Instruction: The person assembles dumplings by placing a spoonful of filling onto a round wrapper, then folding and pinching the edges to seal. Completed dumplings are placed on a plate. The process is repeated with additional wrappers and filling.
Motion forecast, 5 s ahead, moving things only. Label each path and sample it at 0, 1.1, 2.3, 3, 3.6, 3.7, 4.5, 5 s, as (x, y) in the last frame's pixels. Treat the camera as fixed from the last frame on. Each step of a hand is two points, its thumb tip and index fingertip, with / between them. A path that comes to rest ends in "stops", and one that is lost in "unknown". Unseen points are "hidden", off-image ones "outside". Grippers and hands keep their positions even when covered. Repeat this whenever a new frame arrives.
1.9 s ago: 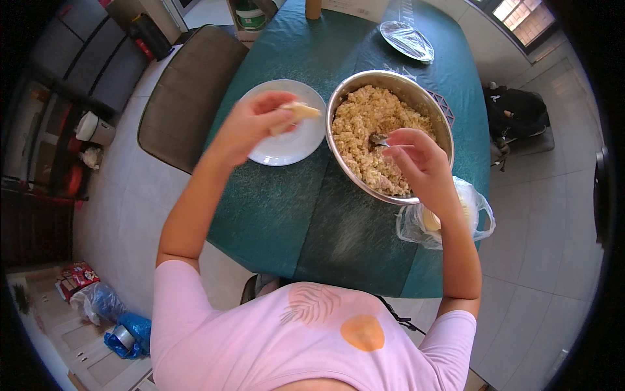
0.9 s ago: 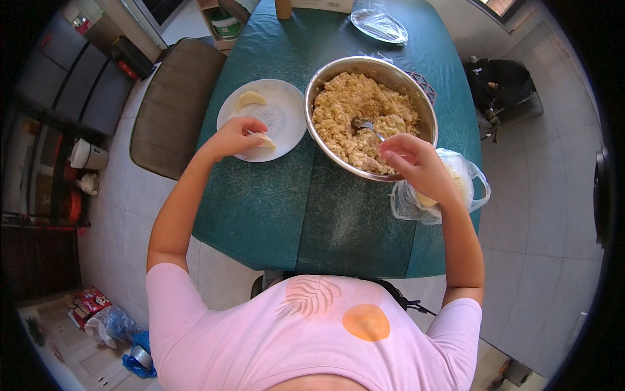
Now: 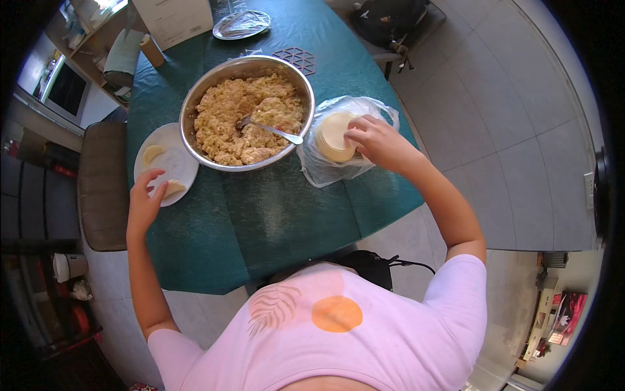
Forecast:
metal spoon with red handle: (270, 129) (270, 129) (270, 129) (270, 129) (270, 129) (270, 129) (270, 129) (249, 109)
round dumpling wrapper: hidden hidden (331, 138) (331, 140) (333, 146) (334, 145) (297, 195) (247, 221)
round dumpling wrapper: (337, 131) (337, 130) (331, 132) (330, 133) (330, 132) (335, 130) (327, 144) (339, 140)
left hand: (165, 184)/(162, 174) (232, 224)/(232, 210) (337, 150)/(342, 155) (333, 145)/(339, 152) (331, 147)/(338, 154) (331, 148)/(338, 157) (287, 188)/(299, 179) (236, 215)/(248, 205)
right hand: (358, 146)/(351, 140) (357, 139)/(354, 138) (342, 143)/(343, 145) (342, 144)/(341, 140) (341, 133)/(341, 129) (344, 124)/(343, 121) (321, 150)/(305, 134) (253, 113)/(252, 107)

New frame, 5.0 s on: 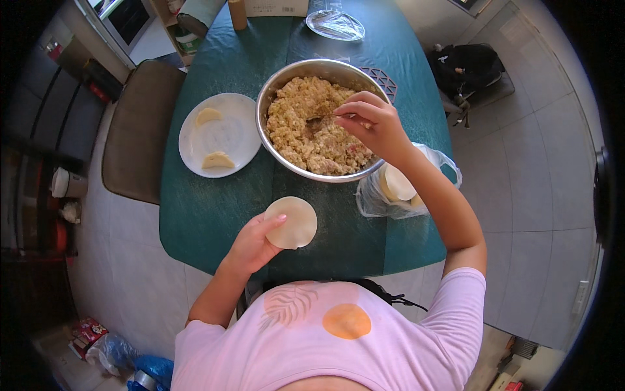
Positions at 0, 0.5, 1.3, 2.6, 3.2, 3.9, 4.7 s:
metal spoon with red handle: (334, 117) (337, 80) (336, 110) (360, 149) (380, 114) (394, 93) (381, 105)
round dumpling wrapper: (290, 223) (272, 219) (282, 193) (282, 194) (280, 196) (277, 200) (289, 202)
left hand: (282, 214)/(295, 208) (264, 213)/(275, 205) (271, 181)/(286, 175) (270, 181)/(285, 180) (267, 182)/(283, 181) (268, 190)/(282, 182) (281, 191)/(295, 185)
right hand: (341, 125)/(342, 119) (348, 94)/(342, 85) (353, 125)/(339, 114) (376, 179)/(366, 163) (397, 121)/(384, 116) (417, 115)/(406, 108) (397, 120)/(389, 113)

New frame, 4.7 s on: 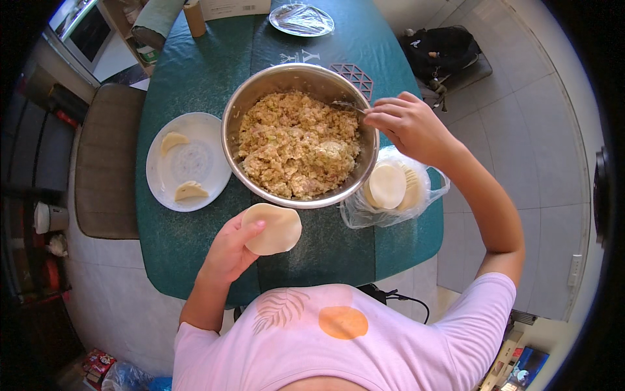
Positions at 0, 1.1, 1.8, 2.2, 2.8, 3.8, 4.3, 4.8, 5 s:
metal spoon with red handle: (358, 109) (358, 140) (325, 93) (309, 88) (270, 104) (321, 138) (343, 170) (323, 145) (330, 166)
round dumpling wrapper: (271, 229) (275, 229) (262, 229) (263, 228) (262, 228) (252, 228) stops
left hand: (261, 221)/(275, 209) (265, 220)/(283, 210) (253, 222)/(269, 208) (251, 222)/(268, 207) (251, 222)/(267, 206) (237, 221)/(254, 208) stops
right hand: (377, 126)/(368, 120) (378, 158)/(372, 148) (347, 103)/(333, 96) (324, 97)/(313, 90) (302, 134)/(282, 123) (358, 180)/(340, 166) (377, 195)/(362, 186) (350, 170)/(334, 159) (365, 201)/(350, 186)

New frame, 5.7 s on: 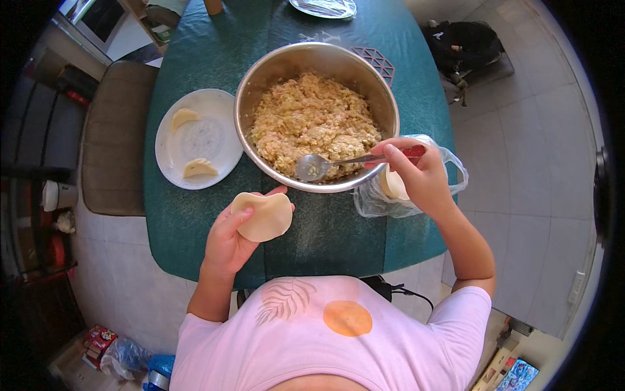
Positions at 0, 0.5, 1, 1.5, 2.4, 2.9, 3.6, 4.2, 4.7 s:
metal spoon with red handle: (356, 160) (386, 137) (373, 159) (366, 163) (330, 146) (399, 95) (359, 151) (378, 136) (367, 147)
round dumpling wrapper: (262, 216) (257, 220) (261, 215) (260, 218) (250, 210) (285, 140) (315, 137) (308, 130) (299, 122)
left hand: (247, 208)/(264, 193) (244, 211)/(264, 195) (243, 202)/(266, 192) (240, 201)/(264, 193) (225, 192)/(254, 182) (256, 116)/(283, 109) (280, 102)/(317, 99) (273, 102)/(308, 97) (269, 97)/(301, 91)
right hand: (392, 146)/(380, 147) (420, 147)/(409, 140) (393, 181)/(388, 175) (397, 171)/(383, 169) (371, 135)/(354, 135) (452, 101)/(430, 95) (405, 209)/(397, 187) (426, 182)/(418, 168) (413, 184)/(403, 181)

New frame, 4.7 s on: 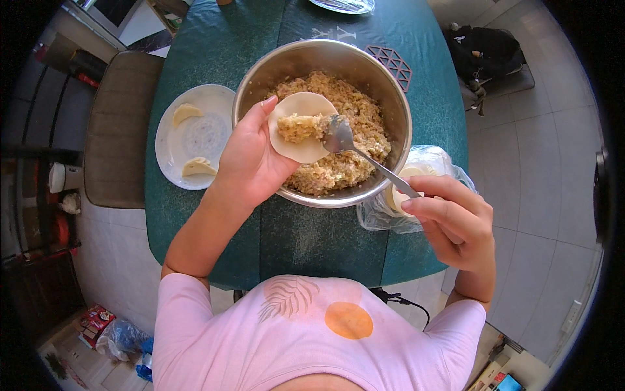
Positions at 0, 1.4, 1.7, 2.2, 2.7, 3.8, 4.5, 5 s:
metal spoon with red handle: (373, 163) (353, 175) stops
round dumpling wrapper: (304, 127) (314, 232) (320, 248) (316, 218) (302, 190) (308, 209) (314, 230) (313, 224)
left hand: (272, 99)/(308, 93) (285, 197)/(325, 194) (292, 215)/(334, 212) (285, 185)/(324, 177) (270, 152)/(306, 145) (295, 191)/(319, 175) (297, 202)/(327, 197) (291, 188)/(321, 190)
right hand: (418, 210)/(407, 208) (338, 254)/(333, 250) (340, 257)/(338, 251) (333, 231)/(333, 223) (339, 193)/(334, 182) (347, 212)/(347, 201) (354, 227)/(317, 214) (366, 231)/(336, 224)

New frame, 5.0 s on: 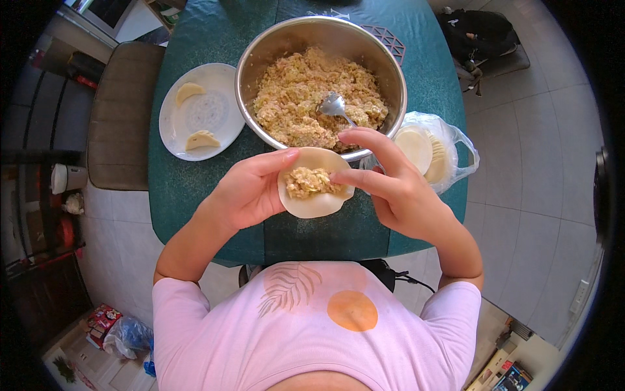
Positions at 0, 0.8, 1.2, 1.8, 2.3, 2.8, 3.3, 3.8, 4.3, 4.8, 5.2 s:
round dumpling wrapper: (315, 183) (310, 192) (313, 199) (316, 197) (317, 202) (316, 198) (317, 202) (320, 205) (319, 204) (323, 202) (328, 211)
left hand: (293, 146)/(322, 150) (291, 159)/(323, 161) (316, 183)/(330, 175) (336, 182)/(341, 181) (338, 196)/(340, 191) (326, 189)/(334, 184) (333, 197)/(333, 192) (334, 205)/(339, 196) (333, 203)/(332, 194) (333, 207)/(337, 198) (331, 204)/(332, 196)
right hand: (369, 187)/(338, 176) (353, 200)/(351, 189) (355, 200)/(353, 193) (350, 198)/(358, 181) (350, 203)/(352, 193) (354, 201)/(354, 181) (353, 207)/(356, 197) (357, 207)/(357, 193) (355, 214)/(358, 198) (359, 208)/(359, 192) (357, 222)/(359, 201)

